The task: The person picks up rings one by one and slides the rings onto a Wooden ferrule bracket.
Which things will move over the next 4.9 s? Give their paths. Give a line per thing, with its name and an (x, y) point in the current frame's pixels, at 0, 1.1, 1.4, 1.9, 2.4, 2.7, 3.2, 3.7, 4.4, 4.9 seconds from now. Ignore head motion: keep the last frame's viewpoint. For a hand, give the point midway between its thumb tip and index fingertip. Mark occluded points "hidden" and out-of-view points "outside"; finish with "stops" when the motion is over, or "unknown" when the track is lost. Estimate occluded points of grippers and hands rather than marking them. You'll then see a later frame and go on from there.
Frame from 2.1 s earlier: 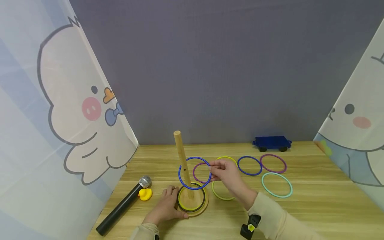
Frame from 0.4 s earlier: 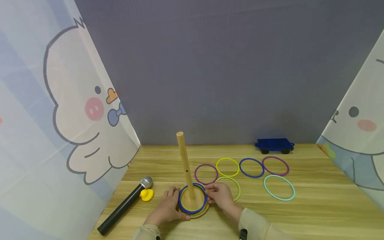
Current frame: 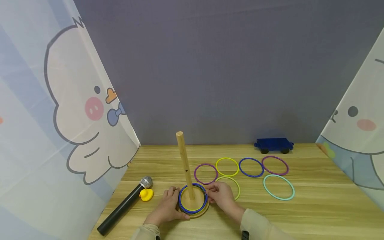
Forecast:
lime green plastic ring: (227, 189) (227, 189) (226, 189) (235, 192) (240, 206) (241, 208) (242, 210) (234, 203) (222, 180) (211, 159)
right hand: (206, 196) (240, 198) (239, 200) (248, 204) (256, 205) (257, 208) (256, 209) (247, 203) (238, 181) (230, 160)

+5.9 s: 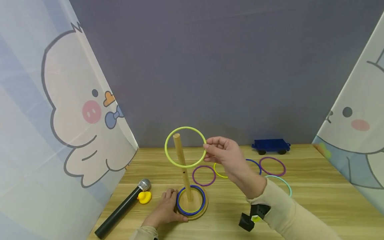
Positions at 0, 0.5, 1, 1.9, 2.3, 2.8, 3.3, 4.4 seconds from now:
lime green plastic ring: (185, 147) (186, 158) (192, 181) (191, 199) stops
right hand: (204, 147) (203, 157) (206, 180) (203, 199) (203, 199) (208, 199) (221, 199) (273, 199)

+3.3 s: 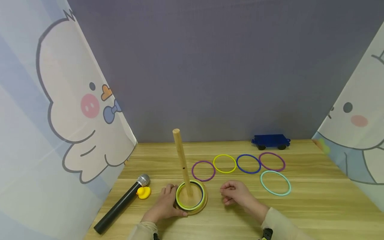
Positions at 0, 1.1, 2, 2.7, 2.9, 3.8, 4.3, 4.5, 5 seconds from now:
mint plastic ring: (276, 183) (276, 183) (276, 183) (274, 188) (273, 192) (273, 198) (265, 195) (262, 193) (250, 188)
right hand: (220, 195) (273, 195) (294, 190) (292, 197) (291, 199) (289, 201) (282, 197) (278, 194) (266, 189)

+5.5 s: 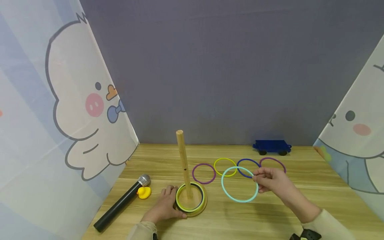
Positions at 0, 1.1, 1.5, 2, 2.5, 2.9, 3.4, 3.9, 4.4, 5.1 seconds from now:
mint plastic ring: (240, 184) (219, 160) (209, 151) (192, 144) (188, 146) (192, 155) (196, 166) (196, 182) (191, 195) (190, 196)
right hand: (255, 180) (236, 155) (227, 146) (213, 138) (207, 141) (208, 151) (211, 164) (208, 179) (202, 192) (205, 188)

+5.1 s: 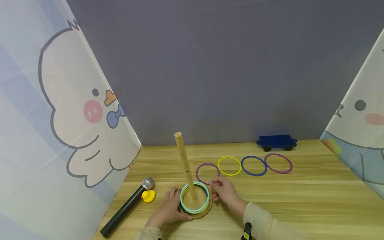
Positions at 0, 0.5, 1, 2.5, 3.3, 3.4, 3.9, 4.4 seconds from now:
purple plastic ring: (208, 173) (209, 174) (220, 184) (237, 214) (237, 201) (237, 198) (234, 187) (228, 180)
right hand: (209, 189) (216, 190) (226, 202) (251, 212) (253, 199) (253, 197) (250, 183) (245, 175)

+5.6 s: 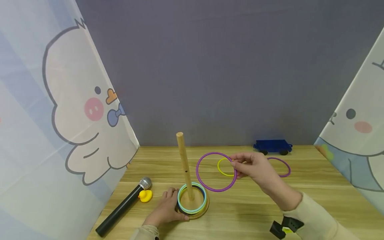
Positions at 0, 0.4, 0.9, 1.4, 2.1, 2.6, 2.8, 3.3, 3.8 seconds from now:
purple plastic ring: (217, 172) (211, 166) (200, 163) (188, 150) (191, 166) (195, 189) (194, 194) (192, 196) (192, 196)
right hand: (232, 165) (227, 159) (217, 154) (207, 144) (205, 161) (208, 185) (206, 190) (204, 191) (222, 183)

